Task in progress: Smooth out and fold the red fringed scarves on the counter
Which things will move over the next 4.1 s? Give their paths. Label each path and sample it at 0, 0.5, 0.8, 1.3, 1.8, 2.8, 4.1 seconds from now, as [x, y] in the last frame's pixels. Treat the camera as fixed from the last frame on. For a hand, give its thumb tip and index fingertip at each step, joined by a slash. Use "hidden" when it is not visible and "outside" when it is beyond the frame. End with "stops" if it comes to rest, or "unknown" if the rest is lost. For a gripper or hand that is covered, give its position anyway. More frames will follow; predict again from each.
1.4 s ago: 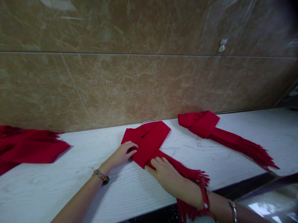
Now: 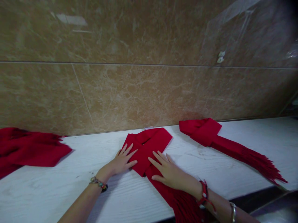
red fringed scarf: [153, 159] [153, 159] [151, 159] [150, 161] [150, 161] [152, 162] [211, 136]
left hand: [136, 161]/[137, 150] [134, 133]/[131, 131] [132, 136]/[132, 138] [130, 136]/[128, 132] [145, 146]/[148, 147] [132, 145]/[132, 143] [184, 122]/[184, 122]
right hand: [153, 177]/[149, 157] [162, 128]/[162, 128] [162, 132]/[163, 133] [155, 137]/[152, 131] [154, 161]/[148, 153] [165, 134]/[165, 134] [216, 114]/[218, 115]

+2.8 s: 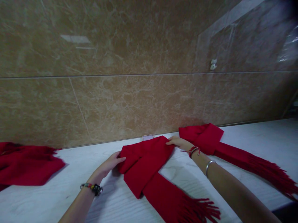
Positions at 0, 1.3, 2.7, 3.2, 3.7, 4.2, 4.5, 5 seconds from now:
red fringed scarf: [151, 176] [214, 143] [214, 143] [214, 144] [213, 141] [219, 139] [221, 138] [222, 136]
left hand: [128, 157]/[130, 154] [184, 129]/[184, 129] [186, 129]/[184, 130] [186, 130]/[182, 126] [204, 145]/[210, 138] [223, 149]/[225, 148] [230, 151]/[234, 148] [228, 147]/[230, 141]
right hand: [165, 143]/[165, 143] [217, 119]/[218, 121] unknown

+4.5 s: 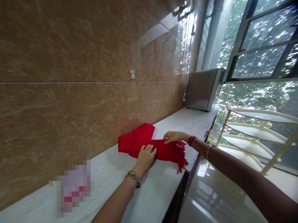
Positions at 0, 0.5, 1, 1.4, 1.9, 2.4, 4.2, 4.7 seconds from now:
left hand: [155, 154]/[157, 149] [154, 150]/[155, 144] [149, 152]/[153, 147] [156, 156]/[160, 149] [155, 156]/[159, 150] [155, 156]/[159, 151] [130, 149]/[131, 148] [125, 143]/[126, 141]
right hand: [165, 144]/[164, 143] [164, 139]/[164, 140] [171, 144]/[168, 140] [172, 153]/[169, 151] [183, 152]/[181, 153] [193, 152]/[189, 156] unknown

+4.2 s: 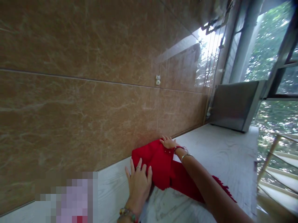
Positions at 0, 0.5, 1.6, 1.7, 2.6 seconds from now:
left hand: [147, 167]/[147, 166] [141, 158]/[141, 155] [142, 153]/[142, 148] [151, 153]/[150, 150] [153, 164]/[150, 155]

